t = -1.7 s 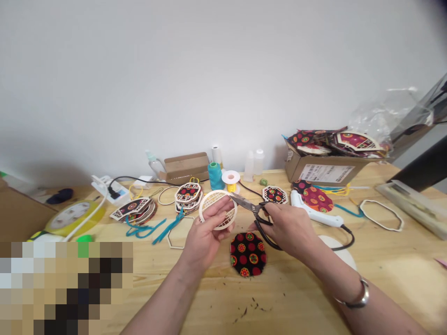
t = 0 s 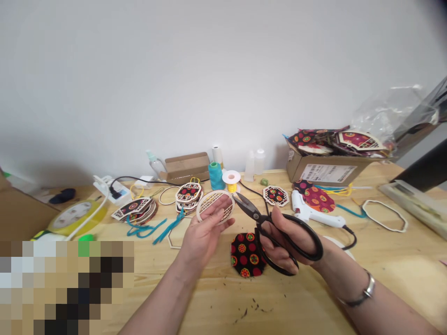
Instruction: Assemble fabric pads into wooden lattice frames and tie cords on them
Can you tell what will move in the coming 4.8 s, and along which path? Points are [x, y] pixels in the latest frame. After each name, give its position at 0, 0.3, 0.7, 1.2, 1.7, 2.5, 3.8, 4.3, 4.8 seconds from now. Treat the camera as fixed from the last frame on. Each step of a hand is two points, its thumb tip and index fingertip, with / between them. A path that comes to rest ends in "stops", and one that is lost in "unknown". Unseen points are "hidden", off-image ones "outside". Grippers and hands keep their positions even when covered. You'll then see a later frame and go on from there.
right hand: [271, 206]/[271, 249] [272, 203]/[271, 249] [279, 197]/[276, 249] [255, 237]/[278, 244] [253, 234]/[273, 247] [277, 198]/[276, 246] [252, 228]/[264, 249] [275, 205]/[274, 252] [247, 239]/[263, 233]

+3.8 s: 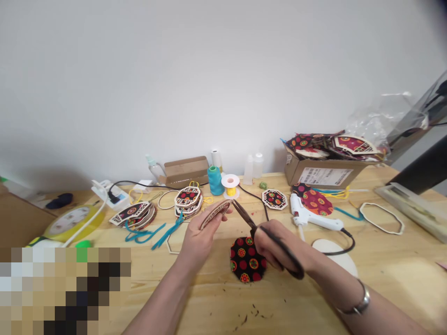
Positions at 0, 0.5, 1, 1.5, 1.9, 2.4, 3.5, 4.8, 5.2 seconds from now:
round wooden lattice frame: [215, 214] [215, 217] [215, 220] [218, 215] [231, 221] [239, 227] [248, 254] [219, 222] [220, 224]
large black scissors: [257, 229] [264, 225] [258, 226] [272, 228] [278, 199] [277, 200] [266, 210] [258, 229] [258, 229]
left hand: [222, 214]/[227, 203] [223, 216]/[229, 202] [223, 218]/[228, 203] [225, 217]/[226, 205] [238, 225]/[241, 210] [229, 218]/[252, 215] [251, 240]/[257, 236] [209, 209]/[227, 207] [210, 210]/[227, 208]
right hand: [252, 232]/[264, 254] [274, 209]/[274, 256] [247, 244]/[263, 237] [274, 227]/[291, 247] [255, 214]/[268, 213] [257, 220]/[265, 217] [257, 230]/[260, 225] [273, 207]/[261, 272] [270, 207]/[262, 268]

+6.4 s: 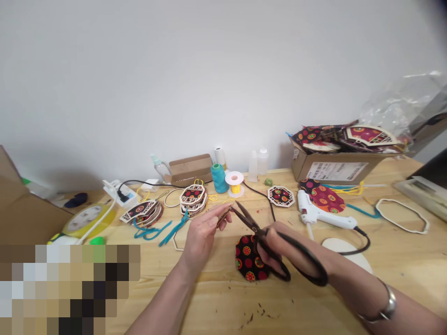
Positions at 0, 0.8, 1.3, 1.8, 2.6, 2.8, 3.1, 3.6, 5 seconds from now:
round wooden lattice frame: [222, 218] [221, 214] [224, 215] [224, 215] [224, 216] [226, 219] [219, 220] [228, 228] [243, 238]
large black scissors: [261, 233] [261, 230] [262, 228] [261, 235] [261, 227] [262, 222] [275, 221] [273, 199] [271, 201]
left hand: [218, 218]/[231, 205] [219, 219]/[231, 204] [221, 221]/[232, 206] [219, 220]/[233, 205] [223, 219]/[233, 206] [223, 215]/[234, 206] [215, 208]/[228, 202] [217, 210]/[240, 211] [245, 223]/[247, 218]
right hand: [266, 229]/[271, 263] [275, 219]/[272, 264] [251, 258]/[271, 241] [261, 247]/[270, 256] [250, 251]/[270, 234] [254, 244]/[273, 226] [266, 232]/[287, 243] [273, 200]/[271, 227] [254, 231]/[261, 222]

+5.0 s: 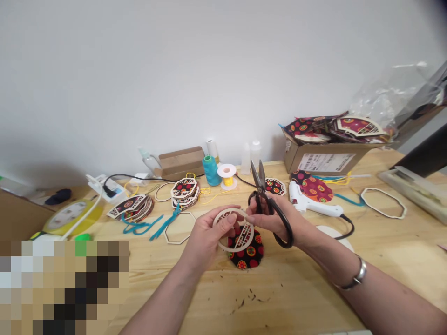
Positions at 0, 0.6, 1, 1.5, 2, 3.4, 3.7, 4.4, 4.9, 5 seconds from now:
round wooden lattice frame: [234, 229] [211, 214] [212, 215] [212, 215] [212, 214] [214, 217] [217, 219] [237, 225] [241, 214] [238, 209]
large black scissors: [261, 192] [249, 218] [247, 224] [247, 223] [252, 220] hidden hidden [389, 223] stops
left hand: [235, 214]/[238, 209] [214, 202]/[213, 199] [216, 202]/[214, 199] [215, 204]/[214, 199] [218, 206]/[218, 202] [211, 203]/[215, 203] [211, 202]/[214, 202] [230, 212]/[229, 209] [229, 208]/[224, 200] [225, 207]/[216, 195]
right hand: [245, 222]/[252, 212] [259, 203]/[251, 254] [255, 207]/[250, 261] [255, 204]/[251, 258] [261, 198]/[264, 257] unknown

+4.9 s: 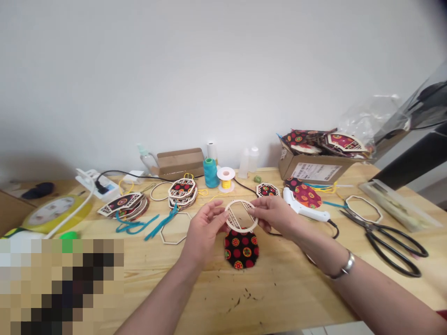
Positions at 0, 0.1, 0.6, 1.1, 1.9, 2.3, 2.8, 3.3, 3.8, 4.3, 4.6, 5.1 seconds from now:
round wooden lattice frame: [241, 216] [237, 211] [228, 203] stops
octagonal lattice frame with patterned fabric: [267, 191] [267, 191] [267, 191] [267, 191] [268, 193] [260, 206] [243, 229] [246, 221] [246, 246] [245, 250] [246, 252] [245, 254]
left hand: [230, 210]/[224, 202] [226, 208]/[216, 197] [228, 222]/[236, 209] [228, 223]/[234, 208] [229, 219]/[229, 207] [231, 210]/[236, 210] [240, 219]/[244, 213] [236, 221]/[240, 213] [242, 232]/[241, 226] [242, 234]/[243, 230] [240, 236]/[240, 229] [236, 236]/[235, 226]
right hand: [248, 211]/[247, 215] [244, 206]/[244, 211] [273, 212]/[268, 209] [299, 219]/[290, 216] [268, 200]/[270, 186] [262, 219]/[264, 184] [250, 219]/[247, 217] [259, 216]/[254, 218] [260, 263]/[244, 214] [257, 268]/[242, 226] [259, 269]/[241, 228] [256, 266]/[238, 235]

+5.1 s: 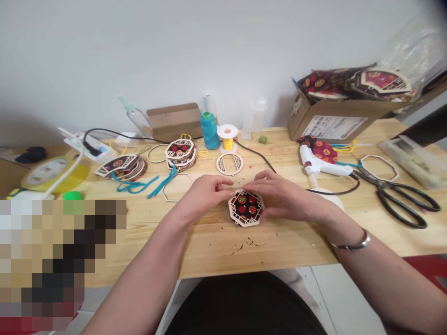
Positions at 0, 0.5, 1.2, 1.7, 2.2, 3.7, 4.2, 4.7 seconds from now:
octagonal lattice frame with patterned fabric: [246, 207] [246, 207] [246, 206] [247, 195] [235, 173] [215, 156] [222, 168] [229, 171]
translucent plastic glue bottle: [247, 120] [247, 120] [247, 120] [247, 120] [247, 120] [280, 148] [276, 152] [286, 148]
left hand: [236, 193]/[236, 185] [235, 196]/[236, 190] [235, 196]/[235, 190] [251, 226]/[250, 174] [241, 187]/[228, 155] [228, 168]/[203, 142] [232, 180]/[212, 151] [238, 187]/[218, 154]
right hand: [257, 218]/[239, 191] [256, 219]/[239, 193] [257, 220]/[238, 193] [259, 210]/[246, 175] [268, 130]/[270, 118] [281, 154]/[272, 139] [274, 169]/[264, 148] [275, 162]/[274, 140]

